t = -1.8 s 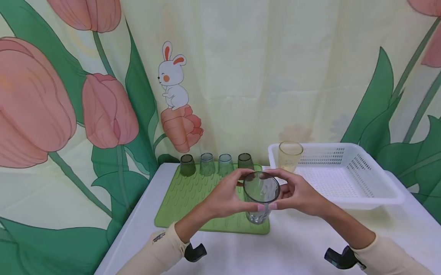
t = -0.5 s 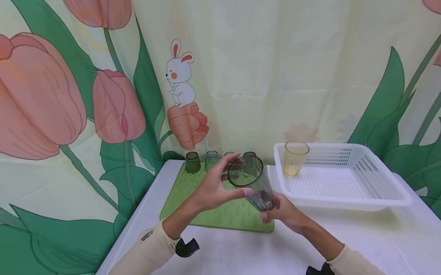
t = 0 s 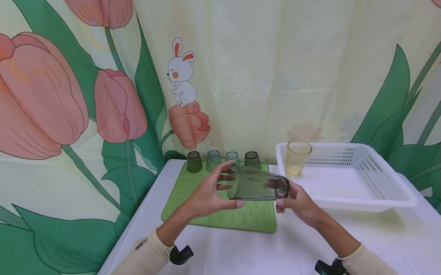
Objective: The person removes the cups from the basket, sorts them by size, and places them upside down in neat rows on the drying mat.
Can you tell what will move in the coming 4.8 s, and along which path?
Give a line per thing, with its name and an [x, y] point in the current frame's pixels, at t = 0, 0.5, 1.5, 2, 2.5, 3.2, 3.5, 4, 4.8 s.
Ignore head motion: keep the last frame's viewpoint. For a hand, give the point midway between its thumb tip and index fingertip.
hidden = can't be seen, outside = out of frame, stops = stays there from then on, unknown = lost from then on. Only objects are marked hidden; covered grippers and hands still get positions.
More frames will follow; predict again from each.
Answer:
tall smoky gray cup: [258, 185] [253, 185] [223, 180] [203, 179] [195, 173] [187, 171] stops
left hand: [241, 183] [236, 189] [200, 198] [181, 210] [178, 213] stops
right hand: [274, 192] [273, 182] [236, 169] [208, 167] [198, 162] [188, 161] [187, 161] [187, 163] [204, 156]

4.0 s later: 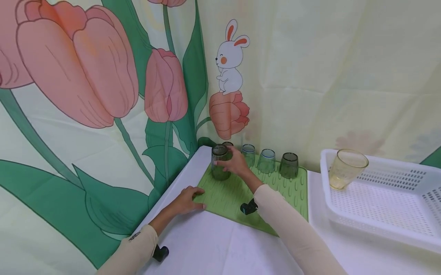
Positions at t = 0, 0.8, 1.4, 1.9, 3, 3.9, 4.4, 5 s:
tall translucent yellow cup: [346, 169] [346, 169] [346, 169] [346, 169] [346, 169] [346, 169] [351, 170] [356, 168]
left hand: [207, 201] [207, 200] [216, 191] [244, 187] [275, 177] [279, 179] [290, 179] [301, 178]
right hand: [222, 154] [242, 151] [269, 163] [296, 179] [372, 150] [357, 162] [360, 160] [369, 161]

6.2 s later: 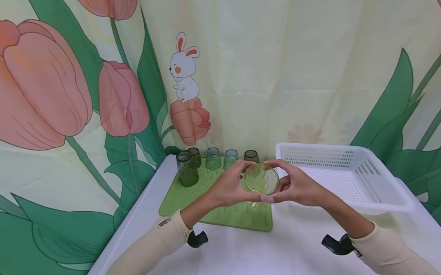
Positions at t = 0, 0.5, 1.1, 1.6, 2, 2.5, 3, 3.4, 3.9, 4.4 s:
tall translucent yellow cup: [260, 183] [259, 179] [253, 180] [255, 180] [245, 177] [231, 169] [224, 164] [219, 164] [215, 166] [214, 166]
left hand: [264, 182] [259, 174] [247, 174] [238, 182] [232, 186] [209, 196] [188, 202] [186, 205] [187, 207] [187, 209]
right hand: [269, 184] [260, 196] [265, 194] [272, 180] [263, 169] [243, 157] [228, 154] [219, 154] [215, 157] [213, 156]

